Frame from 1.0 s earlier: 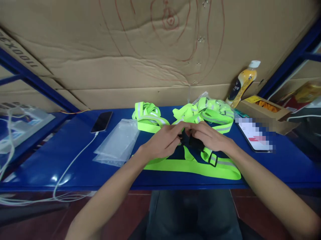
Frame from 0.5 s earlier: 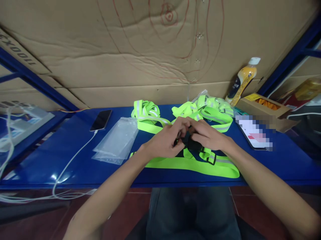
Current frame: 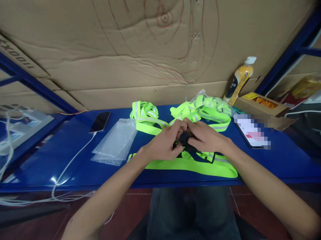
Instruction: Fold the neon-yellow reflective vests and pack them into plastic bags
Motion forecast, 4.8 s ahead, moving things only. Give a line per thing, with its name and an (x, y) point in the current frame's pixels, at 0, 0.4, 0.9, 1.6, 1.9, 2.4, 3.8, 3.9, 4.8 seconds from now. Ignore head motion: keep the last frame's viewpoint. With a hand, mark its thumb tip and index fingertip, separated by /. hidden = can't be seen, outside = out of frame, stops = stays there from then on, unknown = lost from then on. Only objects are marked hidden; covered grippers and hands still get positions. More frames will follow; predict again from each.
neon-yellow reflective vest: (188, 155) (188, 158) (188, 149) (183, 96) (181, 87) (187, 90) (178, 94) (180, 97) (180, 96)
left hand: (178, 145)/(185, 133) (191, 143)/(189, 133) (189, 134)/(190, 125) (194, 39)/(172, 66) (178, 44)/(173, 45) (142, 18)/(151, 37) (182, 78)/(179, 69) (184, 82)/(184, 75) (183, 96)/(185, 82)
right hand: (187, 139)/(183, 132) (183, 133)/(183, 134) (186, 137)/(184, 133) (198, 56)/(195, 51) (191, 63)/(201, 22) (200, 53)/(193, 42) (184, 84)/(183, 86) (184, 90)/(186, 93) (185, 103)/(184, 95)

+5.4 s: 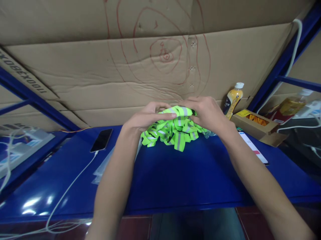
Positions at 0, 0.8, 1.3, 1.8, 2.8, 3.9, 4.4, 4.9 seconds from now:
neon-yellow reflective vest: (179, 125) (179, 125) (178, 119) (178, 109) (176, 119) (176, 121) (171, 110) (181, 141)
left hand: (179, 118)/(176, 115) (173, 100)/(180, 115) (172, 107)/(176, 104) (168, 122)/(170, 113) (179, 120)/(177, 105) (177, 104)/(174, 117) (175, 120)/(172, 102) (186, 147)/(181, 134)
right hand: (188, 115)/(179, 110) (191, 112)/(176, 107) (184, 111)/(188, 111) (183, 107)/(189, 105) (182, 125)/(169, 100) (184, 119)/(180, 118) (178, 123)/(171, 96) (181, 141)/(184, 140)

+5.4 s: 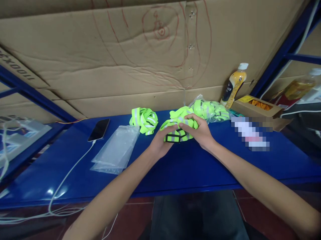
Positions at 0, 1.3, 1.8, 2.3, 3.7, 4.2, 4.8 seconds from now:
neon-yellow reflective vest: (178, 131) (180, 129) (182, 123) (182, 124) (185, 126) (179, 130) (175, 128)
clear plastic zip bag: (117, 147) (117, 147) (117, 147) (125, 145) (154, 130) (158, 133) (154, 130)
left hand: (180, 126)/(182, 122) (184, 125)/(174, 121) (158, 108)/(157, 109) (144, 134)/(128, 121) (184, 135)/(177, 117) (182, 135)/(181, 122) (179, 132)/(174, 119)
right hand: (178, 125)/(183, 122) (179, 132)/(180, 119) (182, 124)/(185, 114) (183, 125)/(185, 114) (178, 128)/(180, 119) (179, 130)/(182, 129) (176, 132)/(182, 134)

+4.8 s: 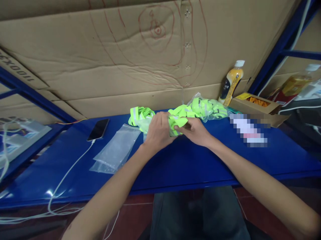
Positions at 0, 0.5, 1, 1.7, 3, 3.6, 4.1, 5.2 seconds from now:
neon-yellow reflective vest: (173, 125) (170, 126) (152, 134) (163, 137) (170, 132) (173, 132) (173, 131) (176, 134)
clear plastic zip bag: (152, 128) (151, 129) (150, 134) (163, 137) (169, 132) (172, 132) (173, 131) (175, 134)
left hand: (177, 130)/(172, 116) (179, 127)/(173, 115) (173, 129)/(175, 126) (173, 137)/(171, 129) (170, 113)/(170, 115) (164, 111)/(165, 114) (166, 112)/(165, 113) (172, 115)/(170, 115)
right hand: (174, 129)/(179, 131) (177, 126)/(176, 122) (178, 136)/(177, 138) (175, 124)/(171, 123) (180, 112)/(181, 115) (186, 110)/(187, 112) (185, 111)/(187, 114) (179, 112)/(181, 114)

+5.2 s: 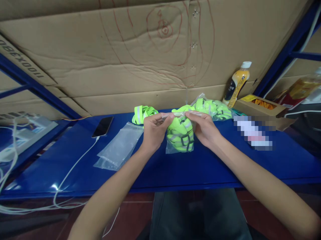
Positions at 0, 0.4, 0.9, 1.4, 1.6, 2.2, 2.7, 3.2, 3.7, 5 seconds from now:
neon-yellow reflective vest: (180, 134) (181, 135) (182, 137) (181, 138) (178, 138) (178, 132) (192, 98) (193, 108) (188, 104) hidden
clear plastic zip bag: (180, 134) (181, 135) (182, 137) (181, 138) (178, 138) (178, 132) (192, 96) (193, 106) (188, 102) hidden
neon-yellow reflective vest: (185, 109) (185, 109) (185, 109) (185, 109) (185, 109) (185, 109) (185, 109) (185, 109) (172, 120) (178, 104)
left hand: (177, 115)/(175, 115) (174, 114)/(175, 116) (181, 117)/(178, 118) (180, 118)/(176, 118) (177, 118)/(173, 118) (180, 121)/(175, 119) (173, 113)/(167, 106) (183, 132)/(180, 119) (175, 124)/(178, 115) (183, 127)/(171, 97)
right hand: (184, 113)/(185, 115) (183, 115)/(185, 115) (183, 118)/(186, 117) (181, 116)/(181, 119) (183, 114)/(183, 121) (173, 122)/(180, 114) (195, 99)/(201, 100) (191, 102)/(199, 106) (187, 115)/(182, 110) (194, 112)/(187, 106)

